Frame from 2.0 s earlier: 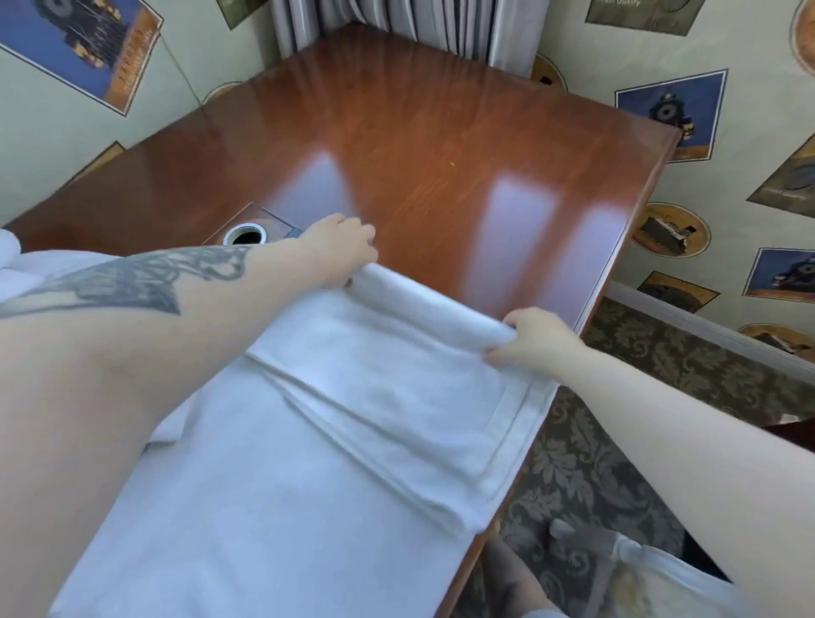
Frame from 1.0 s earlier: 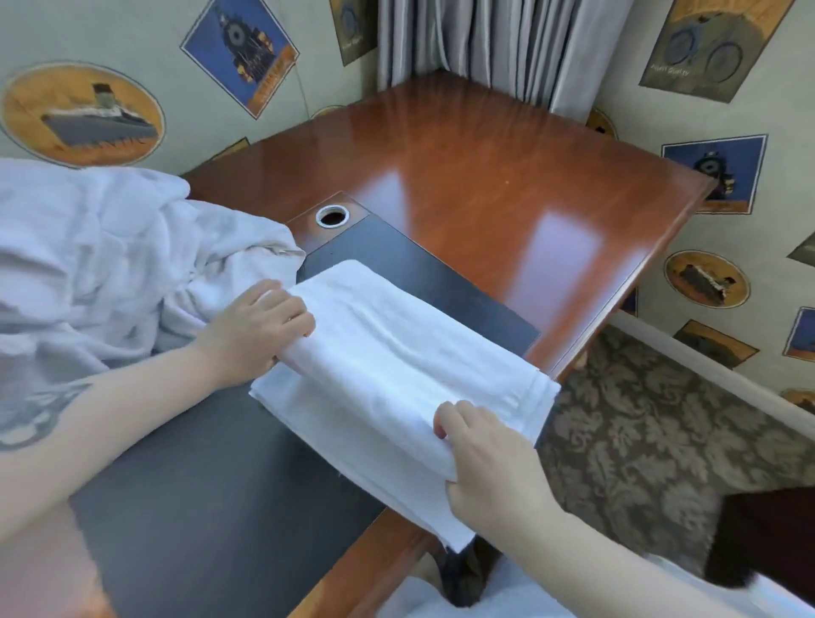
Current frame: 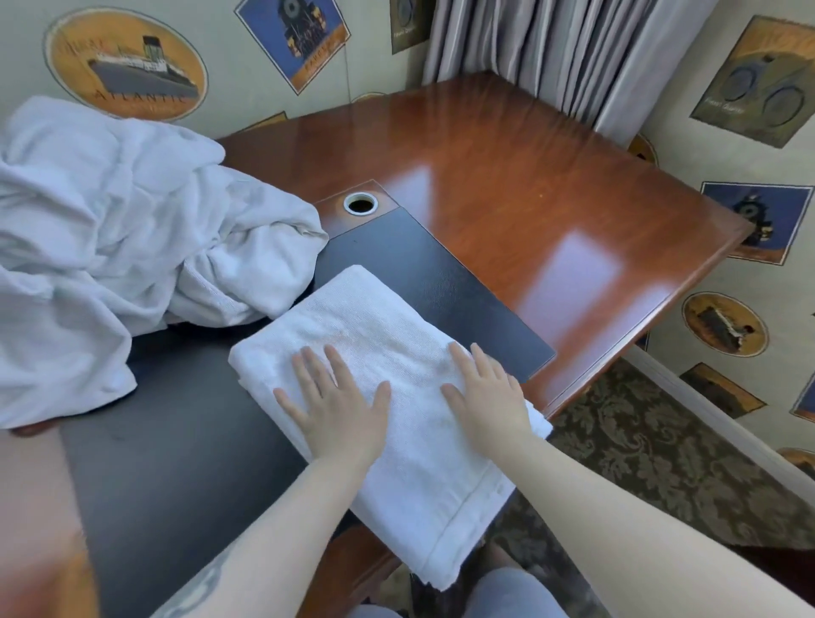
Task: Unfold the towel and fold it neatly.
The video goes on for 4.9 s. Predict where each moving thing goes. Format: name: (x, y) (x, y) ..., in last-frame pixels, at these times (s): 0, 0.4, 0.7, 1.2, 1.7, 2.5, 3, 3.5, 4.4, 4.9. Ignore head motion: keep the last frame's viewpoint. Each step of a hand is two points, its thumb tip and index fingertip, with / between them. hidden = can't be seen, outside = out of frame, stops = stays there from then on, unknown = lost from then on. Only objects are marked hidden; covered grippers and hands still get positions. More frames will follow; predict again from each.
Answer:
large white bath towel: (397, 414) (367, 440) (359, 401) (372, 413) (361, 410) (347, 391) (141, 468) outside outside outside
left hand: (382, 381)/(322, 352) (377, 401)/(379, 337) (336, 365)/(326, 320) (333, 391)/(292, 366) (282, 552)/(213, 566) (342, 435)/(330, 440) outside unknown
right hand: (449, 379)/(456, 340) (420, 455)/(440, 438) (379, 425)/(357, 400) (335, 385)/(303, 359) (437, 323)/(450, 316) (401, 363)/(396, 359) (151, 414)/(174, 398) outside unknown

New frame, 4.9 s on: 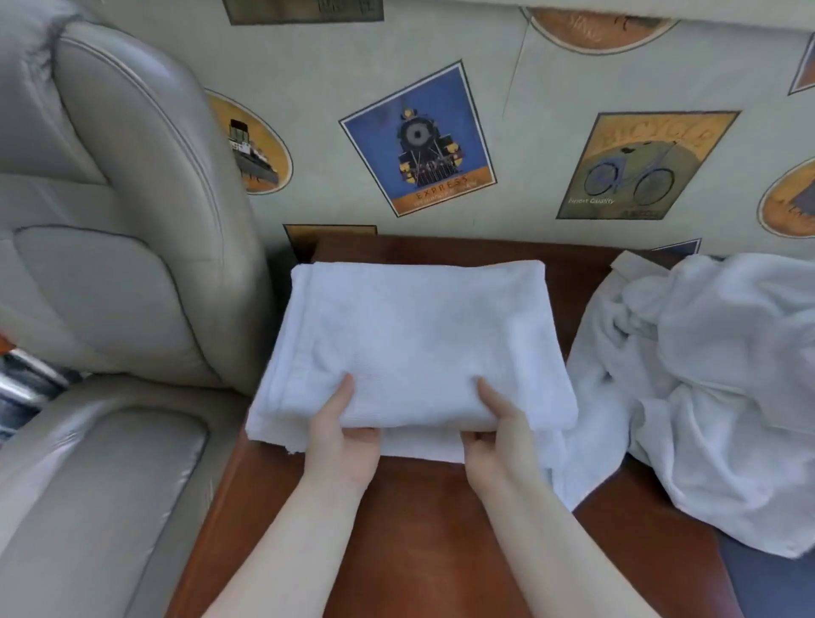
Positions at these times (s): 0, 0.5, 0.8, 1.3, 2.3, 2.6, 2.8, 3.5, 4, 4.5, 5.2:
small white hand towel: hidden hidden hidden hidden outside (813, 512) outside outside hidden hidden hidden
left hand: (361, 373)/(359, 357) (401, 352)/(398, 307) (334, 317)/(312, 281) (373, 302)/(362, 272) (728, 504)/(703, 446) outside outside outside unknown
right hand: (467, 382)/(480, 373) (421, 358)/(420, 311) (494, 321)/(519, 286) (476, 305)/(495, 273) outside outside outside outside unknown

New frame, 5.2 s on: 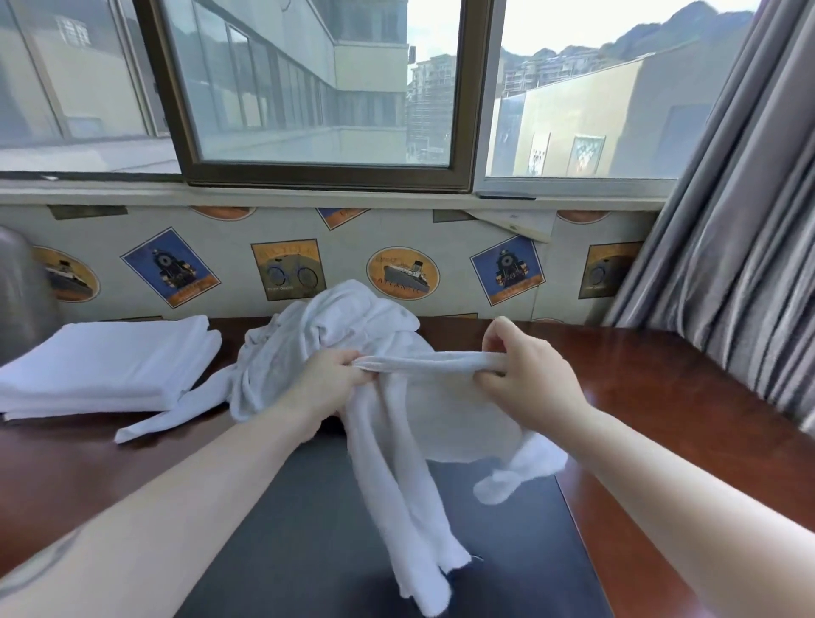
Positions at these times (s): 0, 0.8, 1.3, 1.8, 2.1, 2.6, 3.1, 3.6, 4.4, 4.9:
small white hand towel: (427, 427) (411, 510) (407, 331) (394, 490) (396, 541) (389, 567) (390, 575) (395, 540) (383, 530) (383, 530)
left hand: (374, 367)/(379, 376) (268, 465)/(274, 477) (256, 289)/(261, 283) (251, 557)/(259, 550) outside outside (279, 512)/(253, 487) (294, 461)/(271, 444) (413, 561)/(401, 536) (346, 558)/(319, 518)
right hand: (481, 368)/(494, 354) (552, 444)/(538, 446) (590, 310)/(568, 292) (571, 561)/(531, 543) outside (603, 597)/(598, 614) (472, 495)/(495, 469) (479, 465)/(510, 453) (552, 570)/(595, 551) (408, 581)/(420, 531)

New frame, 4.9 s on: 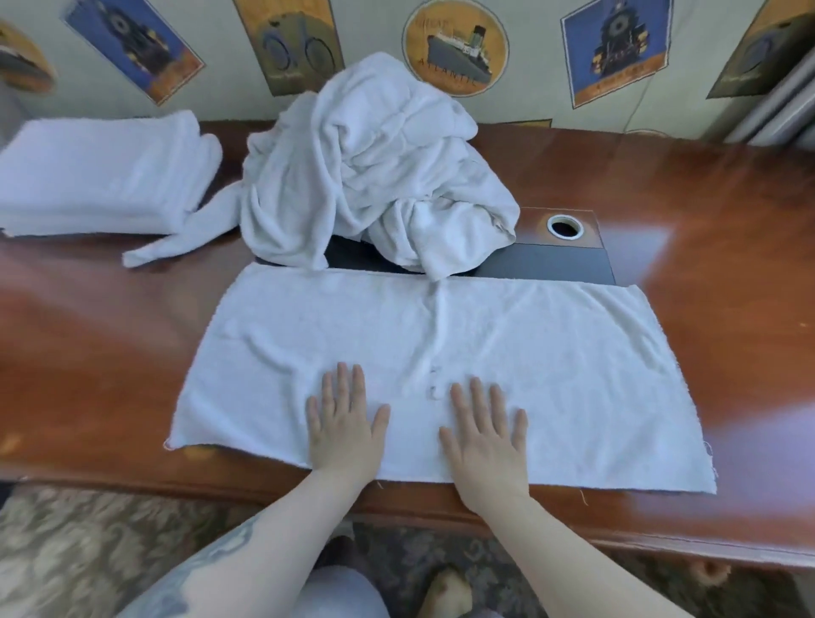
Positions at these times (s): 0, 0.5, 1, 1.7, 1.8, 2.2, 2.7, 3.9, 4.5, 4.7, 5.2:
small white hand towel: (439, 376) (439, 376) (439, 376) (472, 393) (468, 384) (477, 371) (443, 349) (277, 356) (280, 368) (279, 367) (263, 370)
left hand: (381, 399)/(351, 360) (203, 410)/(168, 376) (342, 410)/(343, 359) (592, 351)/(625, 329) (596, 320)/(640, 313) (612, 296)/(642, 301) (579, 246)/(571, 257) (211, 247)/(221, 254) (208, 261)/(211, 260) (209, 263)/(215, 263) (143, 384)/(132, 382)
right hand: (448, 426)/(464, 381) (282, 415)/(287, 367) (425, 427)/(462, 396) (671, 462)/(714, 452) (681, 462)/(712, 460) (688, 474)/(693, 472) (610, 423)/(648, 404) (175, 420)/(154, 421) (146, 423)/(126, 425) (106, 472)/(109, 452) (315, 501)/(335, 465)

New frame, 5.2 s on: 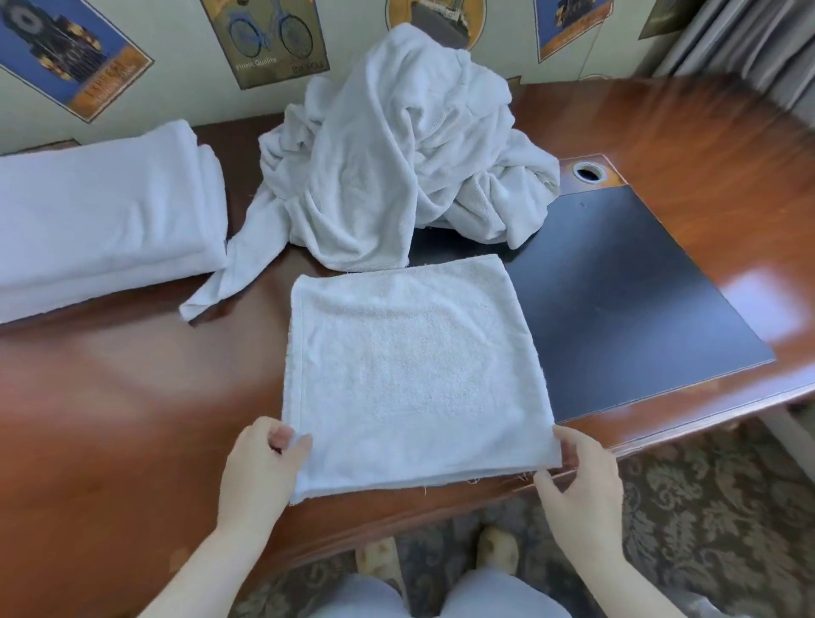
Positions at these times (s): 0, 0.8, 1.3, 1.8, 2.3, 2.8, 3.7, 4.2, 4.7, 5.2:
small white hand towel: (418, 376) (447, 383) (447, 390) (442, 391) (436, 385) (435, 379) (445, 379) (464, 394) (457, 361) (435, 342)
left hand: (305, 434)/(293, 436) (330, 498)/(339, 520) (333, 520)/(332, 533) (306, 316)/(283, 317) (292, 299)/(293, 305) (404, 329)/(382, 298) (359, 490)/(317, 485) (391, 511)/(374, 505) (417, 432)/(408, 437) (365, 307)/(362, 291)
right hand: (539, 472)/(549, 433) (602, 445)/(585, 420) (580, 443)/(572, 418) (510, 274)/(503, 256) (486, 258)/(496, 262) (435, 330)/(432, 291) (573, 413)/(586, 406) (602, 420)/(596, 425) (563, 393)/(558, 394) (494, 281)/(492, 280)

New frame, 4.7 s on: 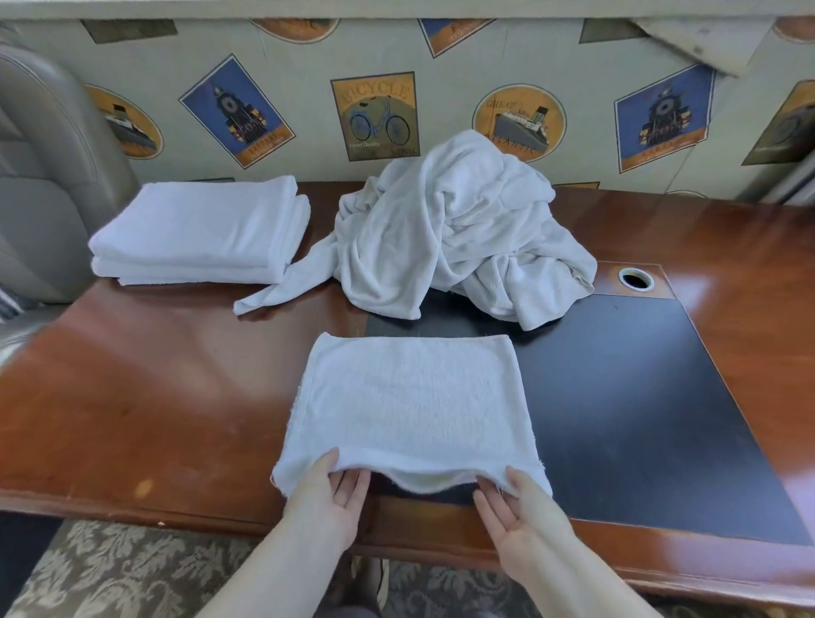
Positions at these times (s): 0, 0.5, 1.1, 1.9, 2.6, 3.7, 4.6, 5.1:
left hand: (346, 451)/(341, 455) (357, 337)/(359, 324) (346, 363)/(333, 365) (325, 334)/(322, 338) (321, 343)/(307, 353) (318, 330)/(311, 345) (371, 370)/(364, 341) (332, 391)/(316, 358)
right hand: (498, 471)/(498, 474) (477, 349)/(477, 348) (495, 367)/(512, 377) (497, 358)/(516, 373) (520, 374)/(538, 369) (487, 323)/(490, 328) (416, 374)/(422, 342) (498, 396)/(514, 371)

